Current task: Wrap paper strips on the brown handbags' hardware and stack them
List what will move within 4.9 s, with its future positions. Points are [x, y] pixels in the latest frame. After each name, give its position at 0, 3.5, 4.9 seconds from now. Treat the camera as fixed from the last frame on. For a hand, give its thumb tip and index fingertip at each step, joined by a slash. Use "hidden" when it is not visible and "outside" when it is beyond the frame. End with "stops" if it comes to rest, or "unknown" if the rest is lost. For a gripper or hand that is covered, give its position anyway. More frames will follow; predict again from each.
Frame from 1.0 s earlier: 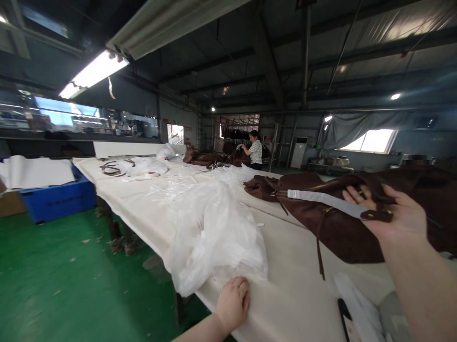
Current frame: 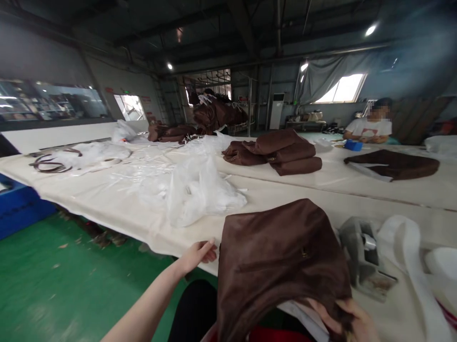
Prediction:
brown leather handbag: [280, 266] [247, 238] [248, 236]
left hand: [214, 240]/[217, 252] [256, 266]/[249, 267] [248, 260]/[251, 262]
right hand: [330, 304]/[328, 299] [268, 261]/[270, 262] [259, 255]/[259, 259]

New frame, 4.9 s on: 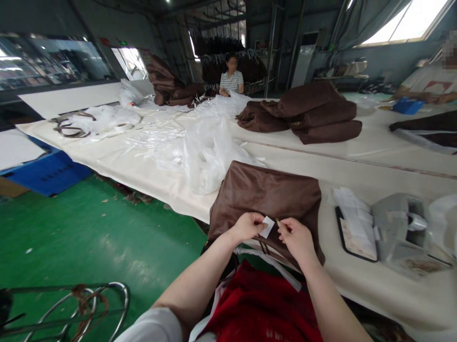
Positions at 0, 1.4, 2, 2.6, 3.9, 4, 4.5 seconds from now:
short white paper piece: [267, 226] [272, 220] [273, 219] stops
left hand: [266, 227]/[269, 229] [274, 226]/[277, 228] [272, 224]/[278, 221] [272, 221]/[274, 222] [280, 225]/[275, 226] stops
right hand: [278, 223]/[278, 227] [279, 223]/[276, 227] [279, 218]/[275, 223] [274, 221]/[274, 229] [304, 230]/[299, 232] [368, 240]/[361, 235] [443, 257]/[431, 256]

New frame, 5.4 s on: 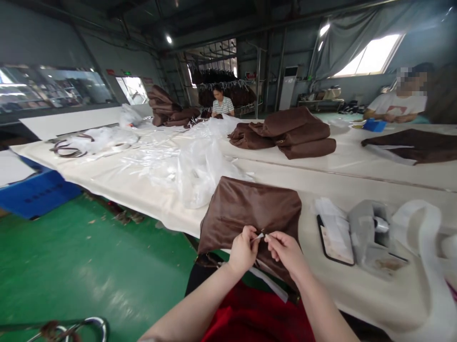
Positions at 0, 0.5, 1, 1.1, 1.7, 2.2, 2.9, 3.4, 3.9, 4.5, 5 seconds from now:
short white paper piece: [260, 236] [260, 236] [261, 236] [261, 237] [260, 238] [261, 236] [260, 239] [268, 240] [270, 235] [271, 230] hidden
left hand: [255, 241]/[256, 232] [257, 239]/[262, 238] [257, 243]/[262, 240] [257, 243]/[262, 240] [258, 242]/[258, 248] [257, 245]/[263, 238] [265, 241]/[262, 238] [262, 234]/[267, 230] [269, 229]/[269, 231] [269, 231]/[268, 228] [267, 226]/[271, 219]
right hand: [267, 237]/[266, 243] [263, 242]/[262, 247] [259, 241]/[259, 247] [260, 241]/[261, 246] [263, 240]/[268, 250] [262, 240]/[266, 249] [268, 236]/[264, 244] [267, 243]/[264, 248] [276, 238]/[273, 241] [276, 234]/[277, 236] [276, 236]/[276, 239]

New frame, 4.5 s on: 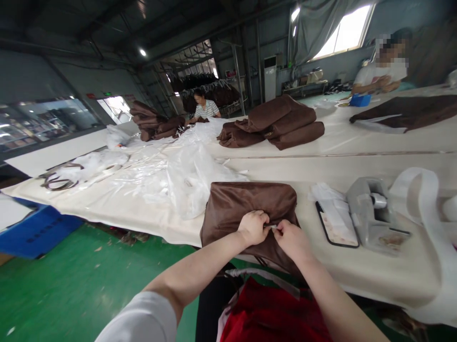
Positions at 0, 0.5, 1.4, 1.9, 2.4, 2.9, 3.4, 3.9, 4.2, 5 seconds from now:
brown leather handbag: [250, 217] [251, 214] [251, 214] [253, 219] [254, 212] [258, 209] [261, 210] [257, 211] stops
long white paper strip: hidden hidden hidden hidden hidden hidden [329, 212] [323, 216] [259, 256] [170, 319]
left hand: [269, 228]/[268, 225] [267, 223]/[269, 215] [247, 237]/[238, 210] [244, 235]/[240, 211] [241, 221]/[241, 202] [244, 211]/[244, 196] [246, 223]/[245, 210] [262, 243]/[265, 240] [248, 229]/[259, 236] [175, 285]/[175, 299]
right hand: [277, 229]/[279, 231] [277, 232]/[278, 234] [268, 230]/[265, 231] [272, 229]/[272, 233] [277, 221]/[276, 224] [329, 208]/[330, 210] [329, 218]/[335, 226] [327, 224]/[331, 230] [272, 281]/[281, 291] [214, 269]/[219, 267]

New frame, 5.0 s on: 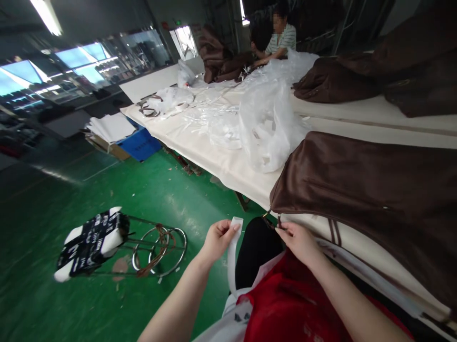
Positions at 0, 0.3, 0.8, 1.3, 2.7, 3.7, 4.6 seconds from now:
brown leather handbag: [371, 195] [345, 188] [346, 187] [316, 181] [346, 187] [375, 195] [376, 197]
long white paper strip: [233, 249] [230, 253] [225, 255] [222, 257] [243, 258] [258, 255] [263, 243]
left hand: [240, 226]/[236, 235] [240, 229]/[235, 240] [241, 242]/[236, 246] [230, 254]/[229, 256] [255, 248]/[250, 261] [274, 230]/[258, 240] [278, 217]/[276, 225]
right hand: [276, 230]/[278, 229] [274, 230]/[275, 230] [257, 242]/[262, 231] [265, 237]/[264, 235] [273, 228]/[270, 234] [287, 228]/[276, 220] [285, 224]/[279, 217]

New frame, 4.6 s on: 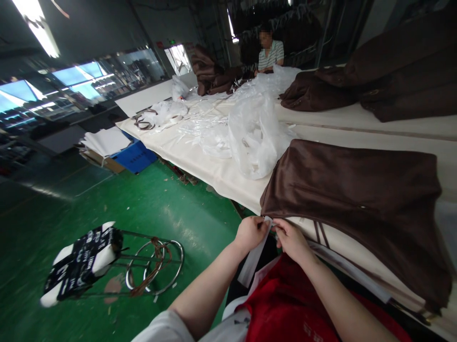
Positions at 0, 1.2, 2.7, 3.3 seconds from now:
brown leather handbag: [353, 198] [353, 194] [327, 195] [346, 193]
long white paper strip: [256, 249] [266, 220] [269, 221] [266, 224]
left hand: [268, 222]/[267, 231] [266, 232]/[269, 226] [275, 228]/[268, 234] [268, 227]/[266, 238]
right hand: [276, 228]/[271, 222] [267, 218]/[269, 231] outside unknown

